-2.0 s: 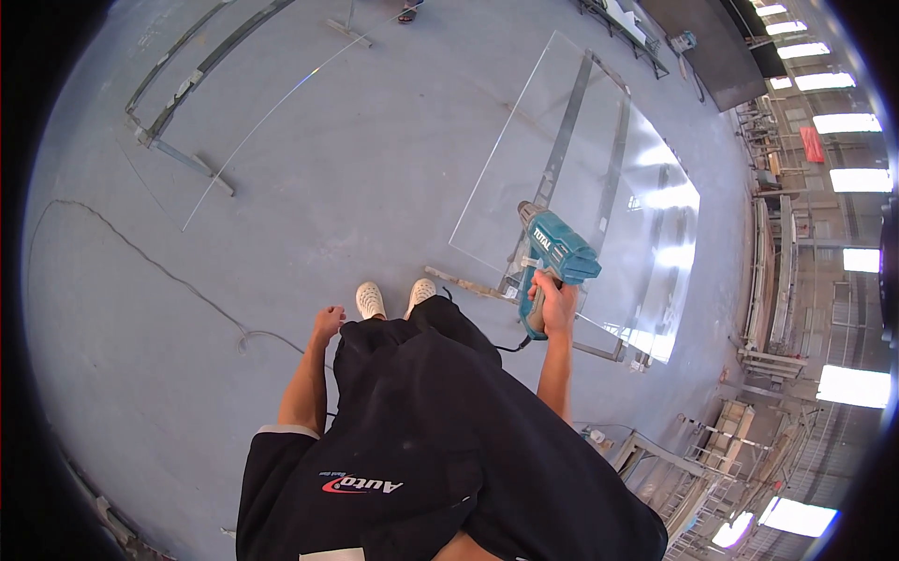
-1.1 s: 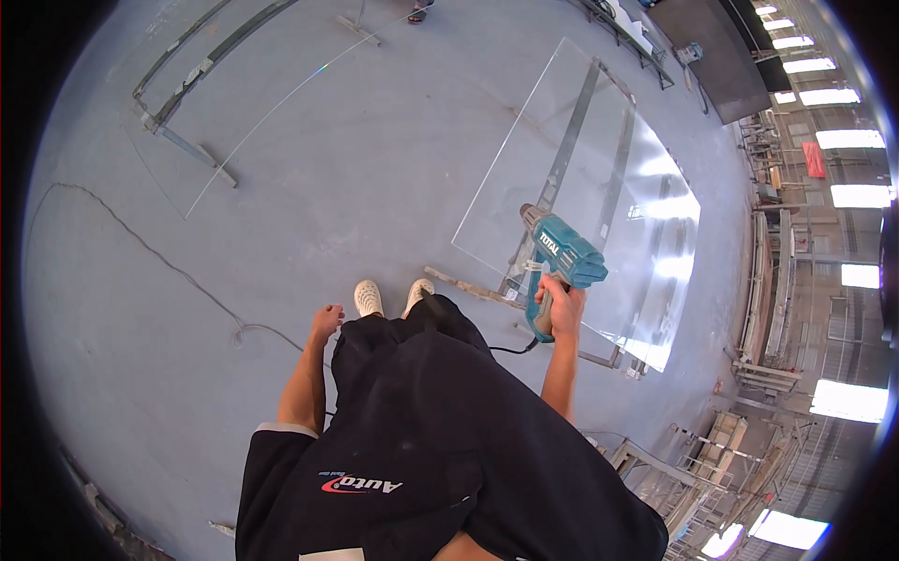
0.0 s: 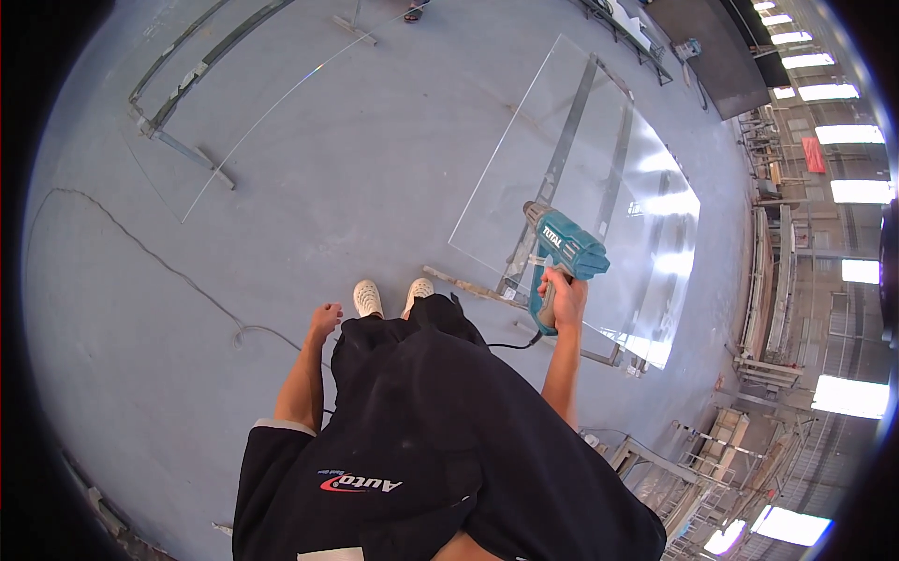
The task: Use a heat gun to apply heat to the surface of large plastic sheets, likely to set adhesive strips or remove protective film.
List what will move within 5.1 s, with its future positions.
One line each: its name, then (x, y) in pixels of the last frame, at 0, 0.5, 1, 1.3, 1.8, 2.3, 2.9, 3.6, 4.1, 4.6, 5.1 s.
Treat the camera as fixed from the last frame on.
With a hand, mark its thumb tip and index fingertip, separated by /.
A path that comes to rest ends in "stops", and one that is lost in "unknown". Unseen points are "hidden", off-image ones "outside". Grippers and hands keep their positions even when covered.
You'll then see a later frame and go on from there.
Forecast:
teal corded heat gun: (563, 245) (559, 243) (557, 240) (559, 241) (561, 243) (563, 243) (562, 244) (564, 243) (561, 231) (556, 214) (524, 209)
left hand: (338, 302)/(340, 308) (339, 305)/(342, 310) (340, 303)/(343, 308) (341, 303)/(343, 309) (338, 304)/(344, 309) (336, 299)/(343, 308) (336, 306)/(342, 310) (327, 309)/(330, 312) (312, 287)/(318, 291) (296, 178)/(296, 189) (353, 152)/(348, 158)
right hand: (550, 268)/(550, 270) (543, 265)/(541, 269) (542, 262)/(542, 265) (544, 263)/(543, 267) (544, 264)/(543, 267) (549, 262)/(547, 268) (549, 261)/(547, 267) (545, 255)/(542, 261) (540, 237)/(535, 244) (537, 211)/(531, 217) (504, 199)/(495, 208)

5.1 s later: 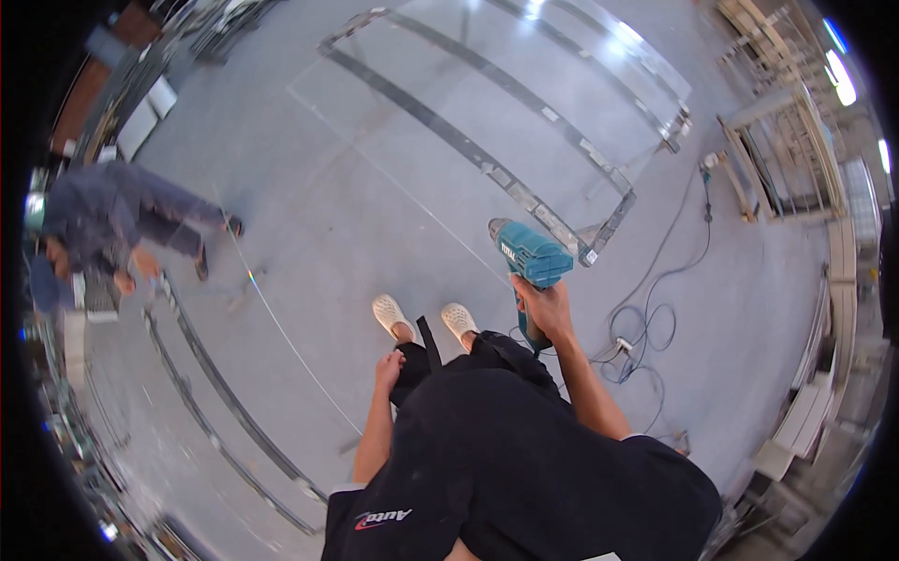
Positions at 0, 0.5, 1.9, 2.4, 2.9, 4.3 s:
teal corded heat gun: (530, 257) (490, 252) (447, 233) (443, 246) (477, 260) hidden
left hand: (398, 352)/(401, 356) (343, 306)/(347, 311) (324, 190)/(323, 196) (317, 170)/(318, 176) (310, 164)/(311, 170) (317, 176)/(321, 178)
right hand: (517, 279)/(521, 287) (469, 266)/(470, 277) (426, 227)/(414, 239) (442, 244)/(427, 244) (470, 254)/(454, 256) unknown

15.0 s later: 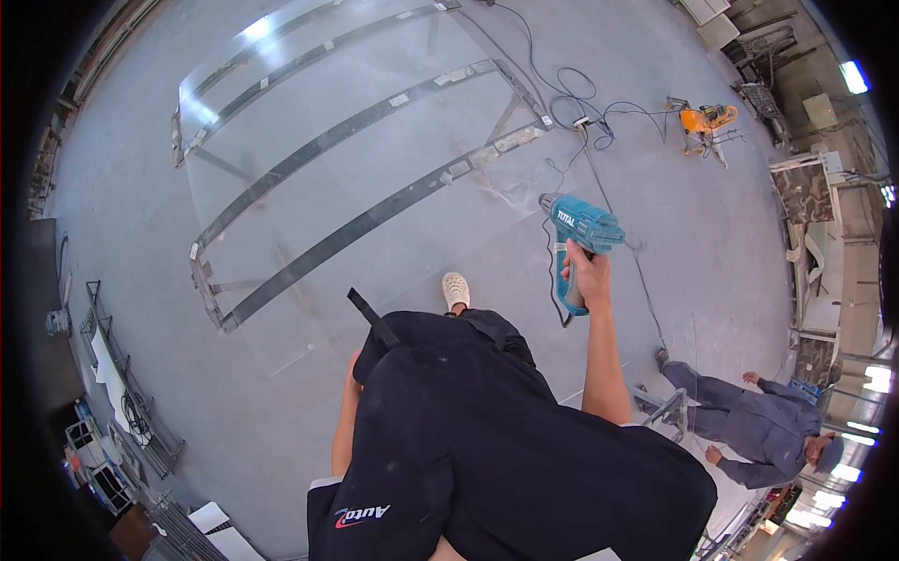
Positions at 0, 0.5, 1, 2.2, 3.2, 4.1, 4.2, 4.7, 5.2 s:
left hand: (377, 355)/(375, 350) (378, 356)/(374, 350) (379, 350)/(376, 350) (431, 395)/(447, 343) (382, 372)/(378, 366) (402, 358)/(401, 361) (405, 355)/(403, 359) (411, 348)/(401, 354) (405, 347)/(396, 351)

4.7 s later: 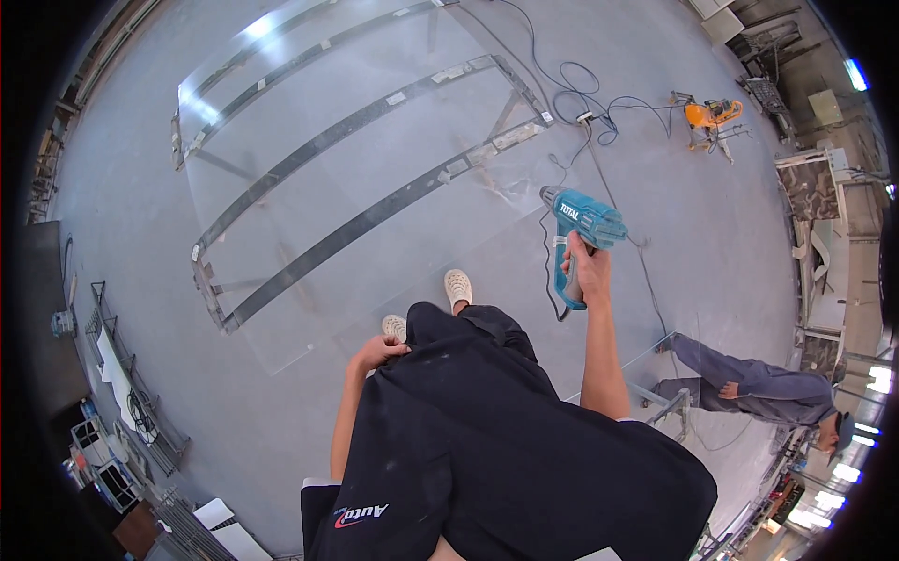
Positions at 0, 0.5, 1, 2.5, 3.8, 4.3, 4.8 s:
teal corded heat gun: (583, 220) (582, 218) (586, 219) (366, 273) (380, 279) (393, 271) (396, 270)
left hand: (410, 348)/(399, 354) (404, 347)/(395, 351) (383, 337)/(383, 348) (379, 373)/(387, 377) (375, 349)/(382, 355) stops
right hand: (575, 233)/(571, 245) (574, 232)/(570, 243) (578, 232)/(573, 242) (368, 298)/(378, 301) (388, 314)/(391, 309) (399, 305)/(402, 302) (403, 302)/(406, 301)

